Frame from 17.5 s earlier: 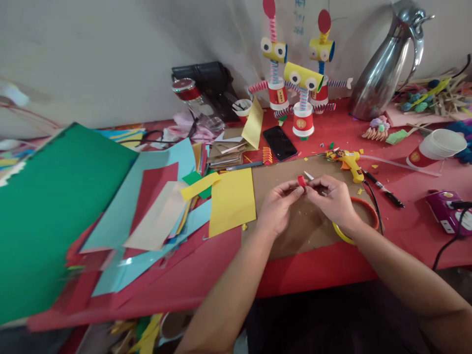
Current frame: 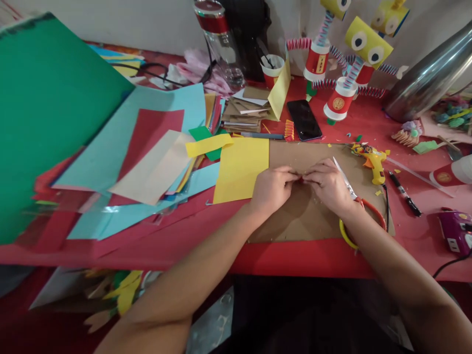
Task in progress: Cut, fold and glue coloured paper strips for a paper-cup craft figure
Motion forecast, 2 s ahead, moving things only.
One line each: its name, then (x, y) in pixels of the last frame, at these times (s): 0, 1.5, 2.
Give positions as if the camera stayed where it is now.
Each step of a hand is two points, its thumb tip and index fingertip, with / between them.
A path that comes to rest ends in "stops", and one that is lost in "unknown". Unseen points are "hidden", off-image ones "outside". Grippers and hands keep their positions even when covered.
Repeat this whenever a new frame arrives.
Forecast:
left hand: (291, 179)/(303, 181) (280, 171)/(290, 174) (272, 165)/(279, 162)
right hand: (306, 177)/(300, 186) (309, 181)/(301, 186) (315, 182)/(308, 171)

